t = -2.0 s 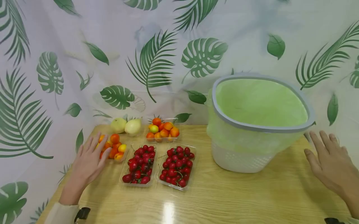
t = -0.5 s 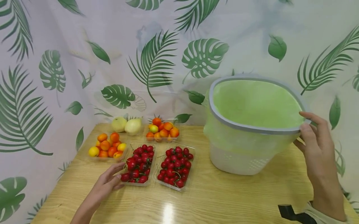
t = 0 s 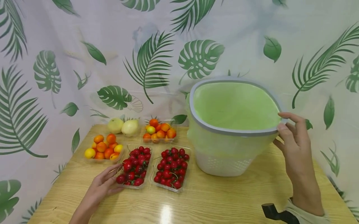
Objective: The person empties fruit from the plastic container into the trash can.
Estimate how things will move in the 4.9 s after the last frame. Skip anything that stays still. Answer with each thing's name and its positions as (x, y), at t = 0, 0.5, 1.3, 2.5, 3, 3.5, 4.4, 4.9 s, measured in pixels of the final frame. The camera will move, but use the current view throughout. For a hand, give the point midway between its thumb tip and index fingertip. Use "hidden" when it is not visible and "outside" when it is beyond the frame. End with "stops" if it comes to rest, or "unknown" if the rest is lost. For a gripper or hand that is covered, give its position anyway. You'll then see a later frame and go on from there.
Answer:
clear plastic container: (135, 167) (131, 169) (129, 153) (135, 112) (142, 110) (152, 104) (181, 78) (196, 75)
bunch of red cherries: (135, 166) (131, 168) (130, 152) (136, 111) (142, 108) (151, 103) (179, 78) (195, 75)
left hand: (129, 165) (125, 168) (122, 152) (126, 119) (133, 115) (141, 112) (170, 89) (186, 88)

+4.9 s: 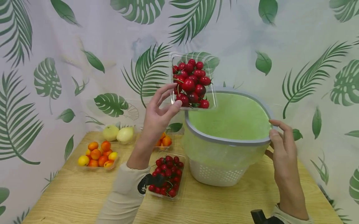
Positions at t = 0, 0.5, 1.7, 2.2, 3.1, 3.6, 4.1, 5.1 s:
clear plastic container: (192, 83) (197, 89) (200, 89) (201, 90) (203, 89) (204, 89) (205, 89) (207, 86)
bunch of red cherries: (191, 84) (196, 90) (199, 91) (199, 92) (201, 92) (201, 93) (204, 98) (204, 108)
left hand: (183, 96) (191, 102) (197, 107) (199, 108) (200, 111) (201, 112) stops

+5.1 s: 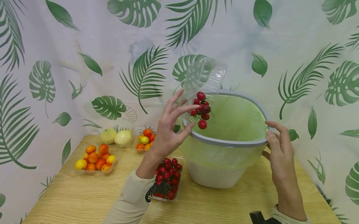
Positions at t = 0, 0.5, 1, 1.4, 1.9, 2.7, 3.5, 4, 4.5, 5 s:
clear plastic container: (203, 87) (196, 87) (158, 94) (150, 117) (135, 145) (128, 177) (128, 181) stops
left hand: (199, 115) (197, 113) (155, 112) (135, 128) (121, 150) (120, 171) (120, 177) (150, 188) (160, 180) (160, 176)

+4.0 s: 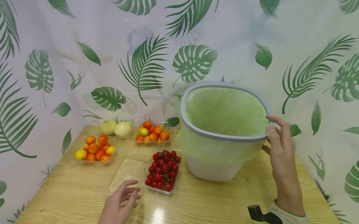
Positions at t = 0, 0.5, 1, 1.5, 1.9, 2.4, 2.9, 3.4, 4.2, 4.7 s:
clear plastic container: (163, 171) (163, 171) (163, 170) (161, 171) (158, 172) (147, 164) (139, 145) (147, 109) (174, 89) (190, 85)
bunch of red cherries: (163, 170) (163, 170) (163, 169) (162, 170) (158, 170) (147, 163) (139, 144) (148, 107) (174, 88) (189, 84)
single red cherry: hidden hidden (150, 151) (133, 158) (133, 158) (133, 158) (133, 158) (133, 158) (133, 158) hidden
left hand: (149, 180) (159, 173) (159, 168) (156, 167) (150, 166) (137, 159) (129, 141) (135, 111) (167, 91) (184, 88)

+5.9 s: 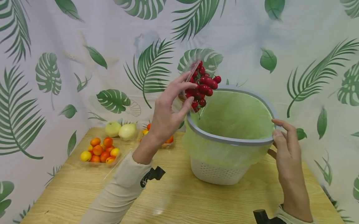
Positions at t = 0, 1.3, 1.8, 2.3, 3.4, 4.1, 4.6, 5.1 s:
clear plastic container: (115, 172) (115, 172) (115, 172) (115, 172) (115, 172) (132, 177) (128, 172) (120, 147)
clear plastic container: (199, 84) (199, 77) (163, 86) (153, 152) (168, 185) stops
single red cherry: (139, 160) (139, 160) (139, 160) (139, 160) (139, 160) (139, 160) (141, 153) (142, 136)
left hand: (199, 93) (202, 99) (155, 106) (145, 152) (123, 173) (126, 174) (123, 166) (118, 151)

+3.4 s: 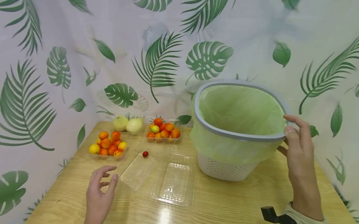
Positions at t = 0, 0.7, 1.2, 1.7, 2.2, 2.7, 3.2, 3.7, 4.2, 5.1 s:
clear plastic container: (137, 170) (139, 170) (136, 165) (129, 140) (144, 111) (184, 84) (204, 79) (208, 74) (173, 89) (141, 158)
single red cherry: (145, 154) (145, 154) (148, 148) (149, 130) (163, 108) (196, 83) (200, 89) hidden hidden hidden
left hand: (130, 166) (133, 168) (130, 160) (126, 144) (138, 120) (173, 94) (200, 91) (205, 93) (165, 100) (132, 157)

